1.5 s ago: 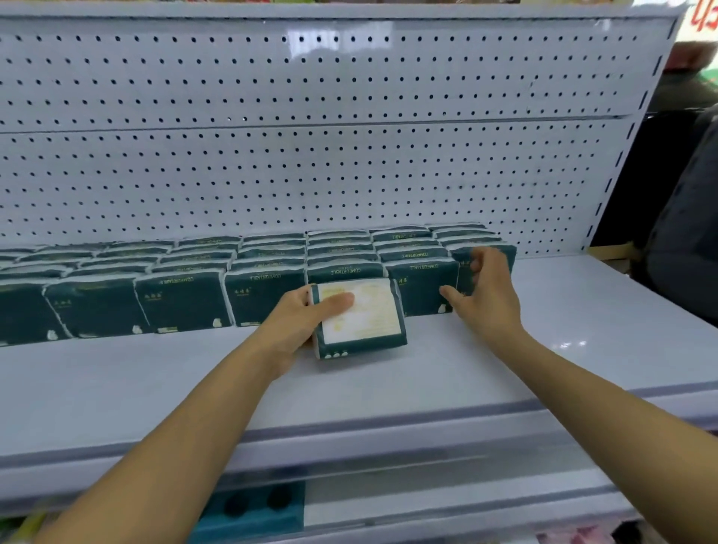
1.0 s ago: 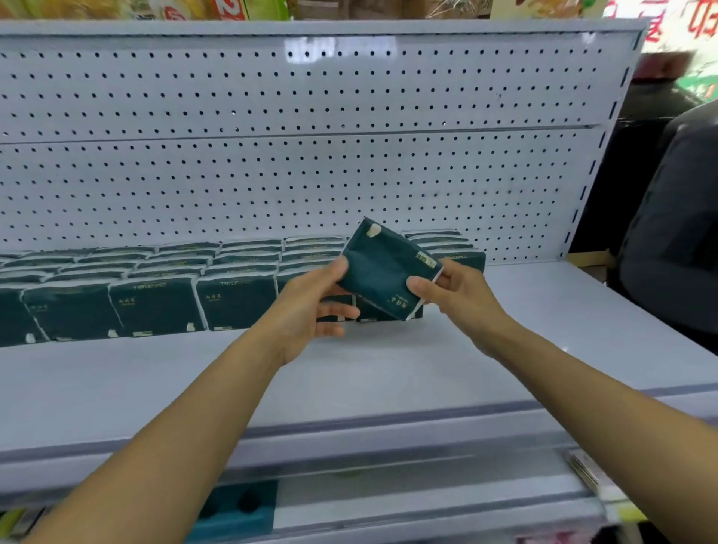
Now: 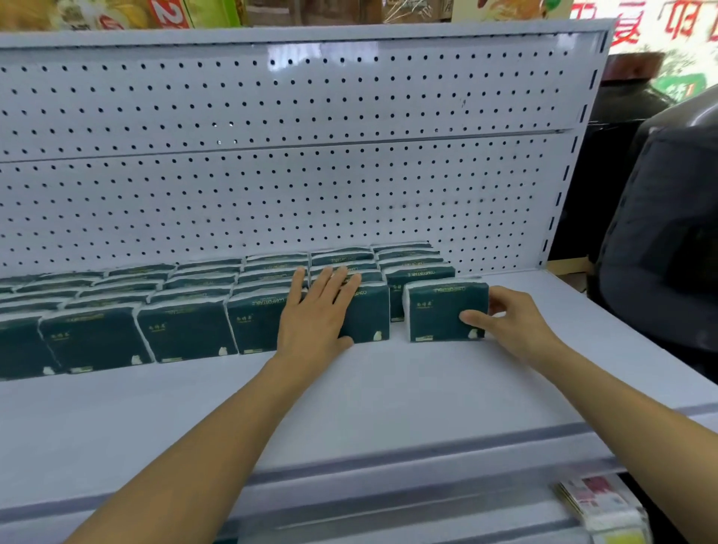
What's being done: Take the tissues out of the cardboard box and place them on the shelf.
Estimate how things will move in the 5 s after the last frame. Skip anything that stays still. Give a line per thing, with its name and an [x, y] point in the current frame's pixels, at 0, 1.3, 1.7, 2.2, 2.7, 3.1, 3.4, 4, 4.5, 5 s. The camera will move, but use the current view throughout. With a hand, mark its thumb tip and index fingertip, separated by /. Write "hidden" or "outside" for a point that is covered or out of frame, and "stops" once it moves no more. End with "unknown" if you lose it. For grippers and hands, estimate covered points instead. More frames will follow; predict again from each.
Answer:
dark green tissue pack: [447, 311] [416, 332] hidden hidden hidden hidden hidden hidden hidden hidden
left hand: [357, 328]/[355, 265] [229, 421]/[195, 356] outside outside outside outside outside outside outside outside
right hand: [463, 311]/[464, 299] [291, 402]/[296, 343] outside outside outside outside outside outside outside outside

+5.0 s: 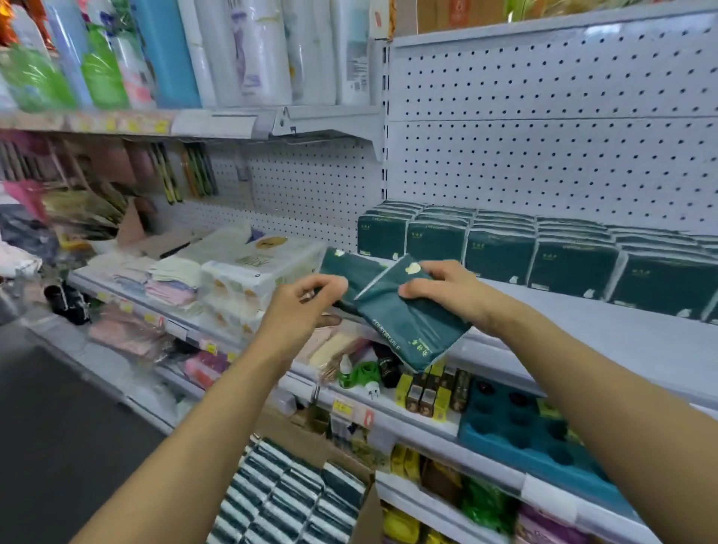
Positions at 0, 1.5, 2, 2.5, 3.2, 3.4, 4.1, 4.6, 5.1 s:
dark green tissue pack: [413, 313] [374, 241] stops
dark green tissue pack: [350, 278] [314, 252] [339, 256] [437, 264] [435, 254] [435, 254] [442, 248] stops
left hand: [344, 285]/[347, 287] [300, 252]/[300, 223] [333, 243]/[336, 216] [368, 246]/[347, 217] [379, 249]/[358, 208] [380, 249]/[361, 209] [352, 260]/[352, 234] [259, 414]/[271, 387] [250, 512]/[259, 489]
right hand: [397, 289]/[403, 294] [393, 249]/[406, 249] [334, 255]/[342, 227] [437, 267]/[456, 272] [437, 272]/[449, 228] [438, 270]/[447, 227] [379, 271]/[396, 238] [296, 440]/[305, 417] [325, 502]/[333, 473]

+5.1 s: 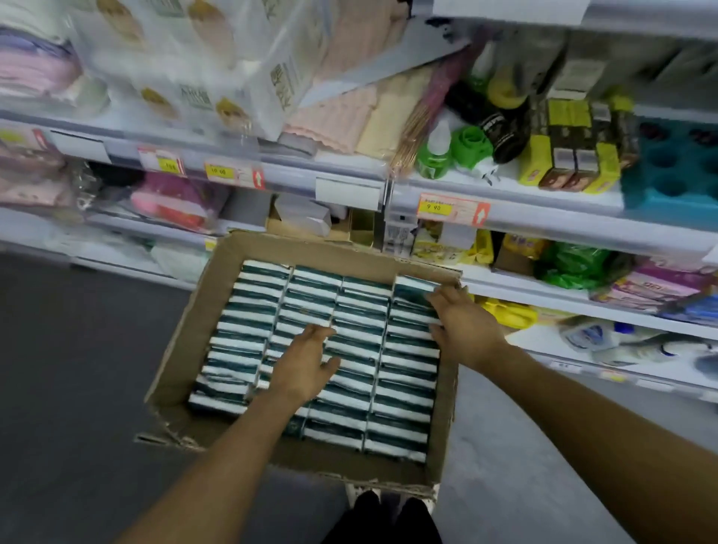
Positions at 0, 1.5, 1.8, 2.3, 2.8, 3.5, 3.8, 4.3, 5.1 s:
dark green tissue pack: [415, 293] [412, 301] [399, 283] [474, 128] outside outside outside outside outside
dark green tissue pack: [351, 361] [352, 345] [348, 310] [340, 167] outside outside outside outside outside
left hand: [339, 352]/[335, 325] [340, 336]/[332, 342] [329, 299]/[327, 304] [352, 154]/[329, 135] outside outside outside outside outside
right hand: [431, 321]/[426, 288] [421, 303]/[428, 287] [411, 298]/[419, 278] [506, 152]/[537, 116] outside outside outside outside outside

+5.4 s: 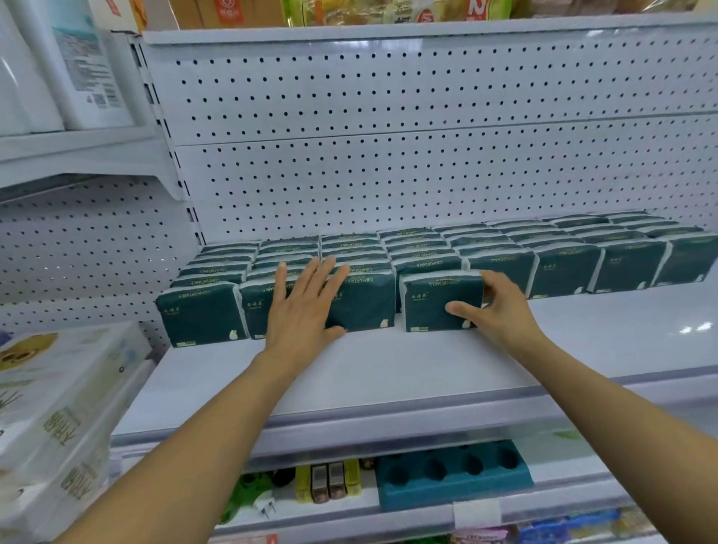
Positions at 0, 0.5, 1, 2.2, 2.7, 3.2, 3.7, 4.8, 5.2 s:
dark green tissue pack: hidden hidden hidden outside outside outside outside [444, 351] [609, 354]
dark green tissue pack: hidden hidden hidden outside outside outside outside [324, 380] [477, 344]
left hand: [348, 321]/[342, 259] [346, 319]/[344, 262] [352, 335]/[337, 286] outside outside outside outside [307, 360]/[312, 350] [477, 342]/[459, 319]
right hand: [449, 301]/[463, 277] [438, 294]/[452, 261] [411, 331]/[426, 291] outside outside outside outside [456, 340]/[466, 319] [592, 346]/[587, 312]

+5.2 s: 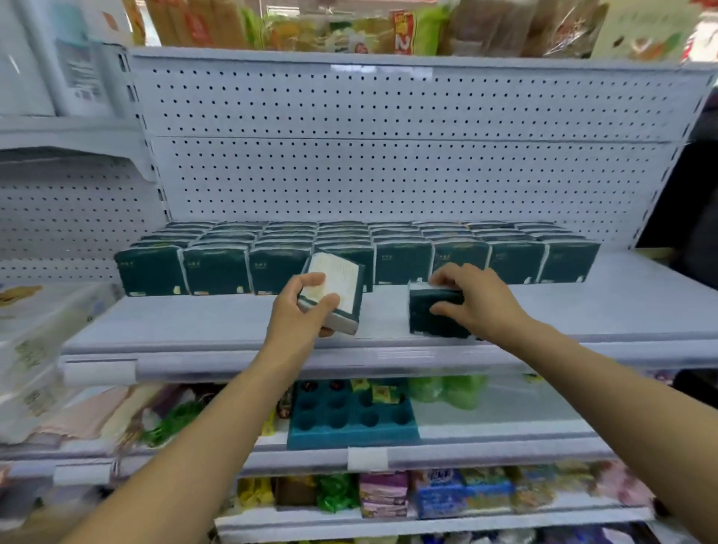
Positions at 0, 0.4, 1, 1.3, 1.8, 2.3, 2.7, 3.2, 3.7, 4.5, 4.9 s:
dark green tissue pack: [439, 311] [430, 295] [400, 269] [402, 268] stops
dark green tissue pack: [332, 292] [341, 277] [336, 255] [365, 256] [428, 247] [473, 278] [466, 273] [461, 269] stops
left hand: [333, 291]/[325, 275] [340, 279]/[335, 263] [330, 256]/[330, 228] [355, 240]/[358, 230] [402, 223]/[408, 243] [452, 242]/[448, 239] [410, 278]/[414, 230] [415, 278]/[415, 230] [421, 305]/[404, 270] outside outside
right hand: [431, 306]/[434, 282] [427, 302]/[424, 265] [398, 281]/[395, 246] [384, 270]/[383, 226] [440, 249]/[438, 244] [474, 283]/[483, 257] [471, 272]/[495, 244] [465, 271]/[490, 242] [458, 292]/[458, 264] outside outside

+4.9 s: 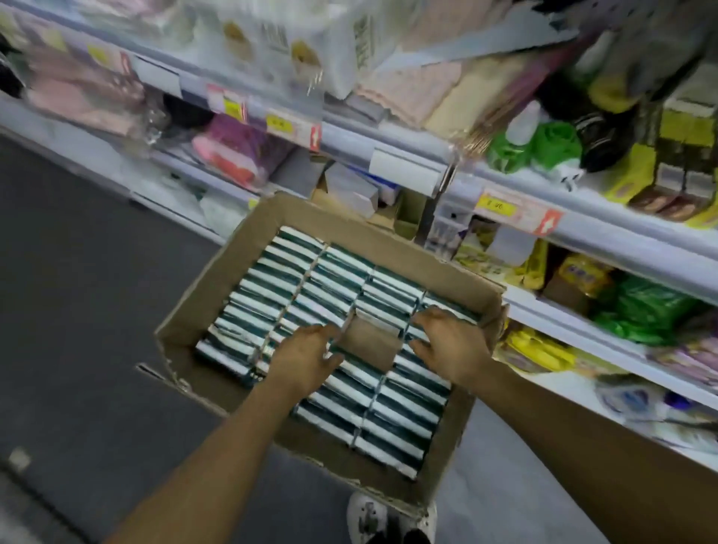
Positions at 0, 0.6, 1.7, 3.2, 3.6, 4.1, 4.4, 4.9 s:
dark green tissue pack: [379, 317] [374, 317] outside hidden hidden hidden hidden hidden
dark green tissue pack: [357, 370] [359, 369] outside hidden hidden hidden hidden hidden
left hand: [341, 350]/[339, 328] [343, 359]/[353, 346] outside unknown
right hand: [409, 332]/[409, 316] [392, 332]/[399, 315] unknown

